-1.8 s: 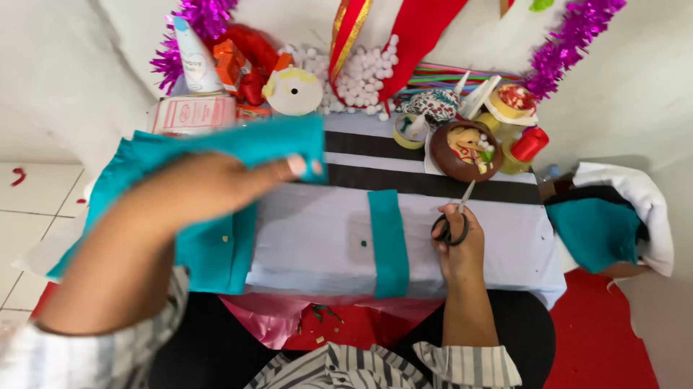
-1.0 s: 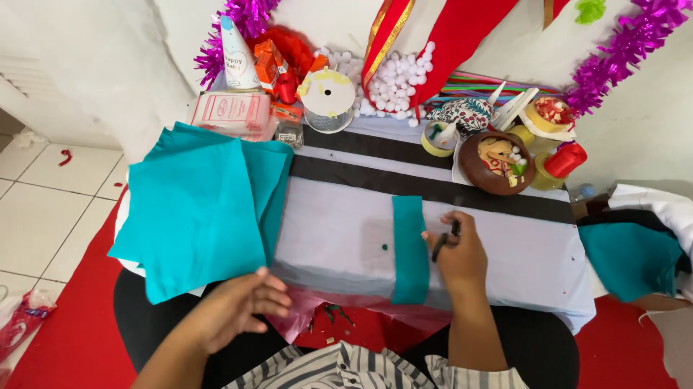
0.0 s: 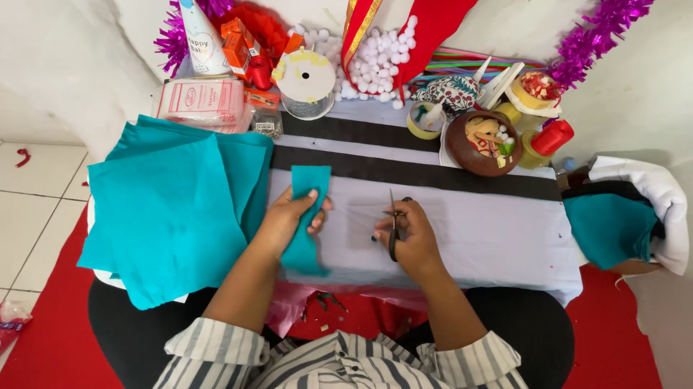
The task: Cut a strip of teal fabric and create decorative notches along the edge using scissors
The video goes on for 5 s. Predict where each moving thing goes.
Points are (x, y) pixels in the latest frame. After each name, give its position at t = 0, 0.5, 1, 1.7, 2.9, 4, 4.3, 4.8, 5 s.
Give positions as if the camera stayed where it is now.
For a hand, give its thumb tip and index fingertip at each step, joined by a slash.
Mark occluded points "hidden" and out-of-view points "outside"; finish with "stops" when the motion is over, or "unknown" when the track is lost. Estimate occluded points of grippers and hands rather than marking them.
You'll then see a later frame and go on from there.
teal fabric strip: (306, 221) (364, 163) (369, 156) (364, 144) (368, 154) stops
black-handled scissors: (394, 224) (436, 135) (434, 115) (437, 144) (424, 165) stops
left hand: (319, 192)/(323, 193) (396, 132)/(402, 124) (401, 134)/(405, 130) (395, 117)/(403, 112) (408, 130)/(408, 128) (400, 127)/(402, 128) (406, 140)/(409, 140) stops
right hand: (375, 234)/(388, 212) (411, 128)/(431, 114) (412, 118)/(432, 99) (411, 164)/(420, 146) (403, 171)/(410, 168) stops

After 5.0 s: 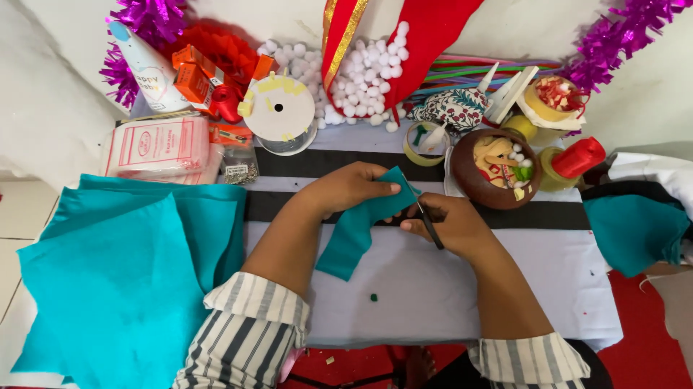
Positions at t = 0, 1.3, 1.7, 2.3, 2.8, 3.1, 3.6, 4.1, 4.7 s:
left hand: (403, 192)/(407, 192) (405, 192)/(409, 190) (404, 192)/(408, 190) (399, 190)/(404, 189) (398, 184)/(401, 187) (402, 187)/(405, 193) (406, 195)/(409, 202) (405, 194)/(408, 203) (388, 191)/(397, 182)
right hand: (400, 225)/(407, 217) (400, 224)/(409, 218) (402, 226)/(410, 219) (403, 226)/(411, 219) (408, 229)/(412, 224) (407, 232)/(411, 227) (400, 224)/(409, 220) (400, 226)/(406, 218) (407, 218)/(410, 176)

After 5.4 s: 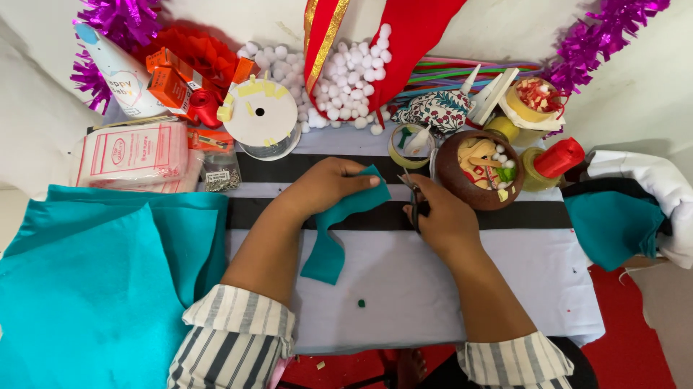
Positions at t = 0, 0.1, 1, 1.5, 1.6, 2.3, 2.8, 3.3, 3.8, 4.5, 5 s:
teal fabric strip: (334, 216) (333, 216) (348, 237) (383, 175) (384, 171) (394, 182) (398, 188) (392, 180) (370, 151) (380, 161) (380, 160)
black-handled scissors: (414, 198) (412, 197) (426, 195) (495, 175) (486, 173) (453, 182) (448, 185) (443, 184) (409, 201) stops
left hand: (371, 179)/(374, 178) (376, 183)/(376, 181) (399, 210)/(404, 182) (340, 170)/(345, 129) (338, 167)/(340, 120) (370, 162)/(386, 144) (397, 173)/(396, 159) (374, 160)/(384, 172) (339, 137)/(353, 144) (352, 145)/(369, 152) (353, 145)/(370, 151)
right hand: (403, 206)/(407, 176) (406, 203)/(409, 176) (399, 208)/(408, 190) (457, 172)/(479, 166) (447, 174)/(468, 165) (424, 183)/(438, 171) (418, 186)/(432, 174) (415, 189)/(427, 173) (386, 214)/(391, 204) (383, 217)/(392, 211) (383, 215)/(393, 211)

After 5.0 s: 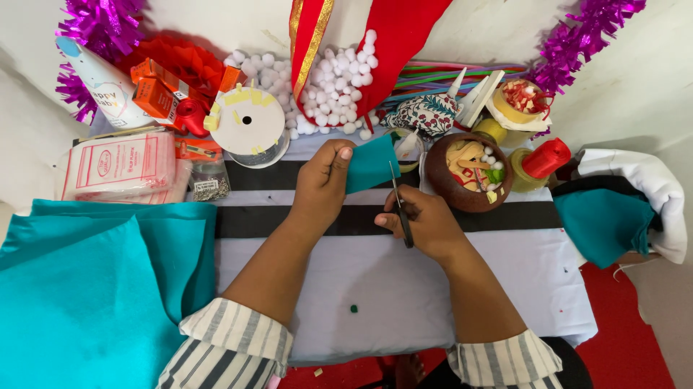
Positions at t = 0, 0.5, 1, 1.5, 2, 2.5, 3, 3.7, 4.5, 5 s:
teal fabric strip: (370, 163) (368, 163) (368, 164) (368, 164) (378, 173) (377, 171) (376, 171) (378, 173) (376, 179) (380, 187)
left hand: (343, 149)/(360, 154) (342, 149)/(359, 153) (343, 148)/(360, 153) (343, 149)/(357, 154) (355, 155)/(370, 162) (353, 154)/(368, 161) (353, 155)/(368, 161) (356, 155)/(369, 161) (377, 167)/(376, 165) (380, 173)/(384, 173)

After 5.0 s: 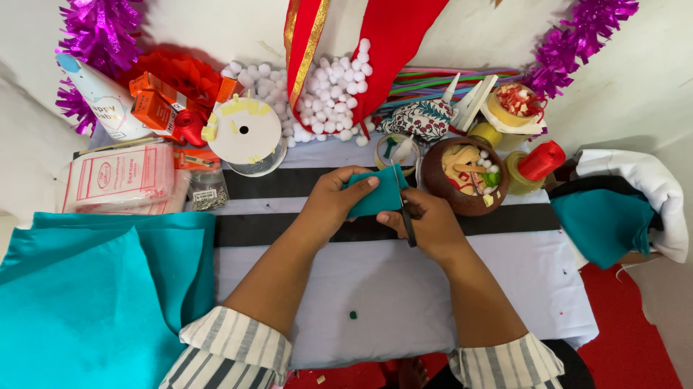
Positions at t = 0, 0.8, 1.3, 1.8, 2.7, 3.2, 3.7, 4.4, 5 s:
teal fabric strip: (376, 192) (375, 192) (363, 187) (334, 160) (333, 162) (286, 151) (287, 155) (366, 187) (356, 187)
black-handled scissors: (404, 206) (402, 207) (401, 206) (403, 202) (464, 217) hidden hidden (465, 222) (420, 206)
left hand: (375, 178)/(379, 179) (375, 178)/(378, 179) (362, 172)/(364, 172) (314, 144)/(323, 160) (322, 137)/(331, 151) (275, 126)/(283, 141) (272, 126)/(279, 140) (360, 166)/(367, 170) (358, 165)/(366, 175)
right hand: (379, 212)/(388, 211) (376, 215)/(385, 212) (377, 218)/(387, 212) (387, 214)/(391, 189) (435, 258)/(400, 238) outside outside/(623, 358) (431, 230)/(445, 212) (393, 226)/(402, 206)

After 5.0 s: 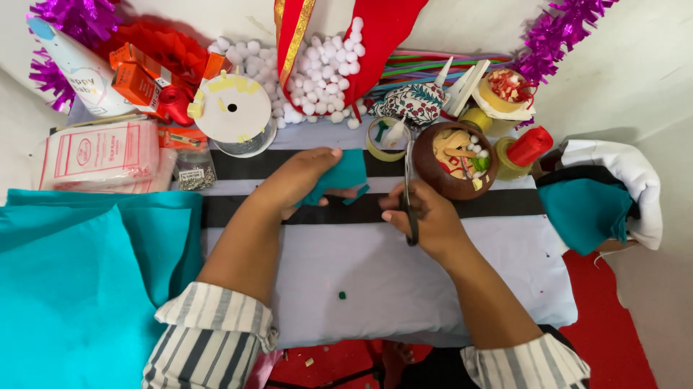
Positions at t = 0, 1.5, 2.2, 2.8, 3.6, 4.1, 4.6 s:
teal fabric strip: (342, 174) (337, 149) (346, 152) (349, 154) (346, 153) (356, 160) (357, 163)
black-handled scissors: (407, 194) (375, 210) (366, 200) (368, 200) (365, 198) (373, 195) (374, 192)
left hand: (344, 152)/(352, 162) (315, 130)/(326, 139) (327, 135)/(337, 147) (330, 137)/(339, 147) (328, 136)/(337, 146) (341, 143)/(348, 153) (342, 143)/(350, 154)
right hand: (379, 215)/(389, 195) (356, 226)/(364, 204) (348, 211)/(352, 192) (349, 211)/(353, 193) (348, 212)/(353, 194) (353, 207)/(359, 189) (354, 203)/(361, 188)

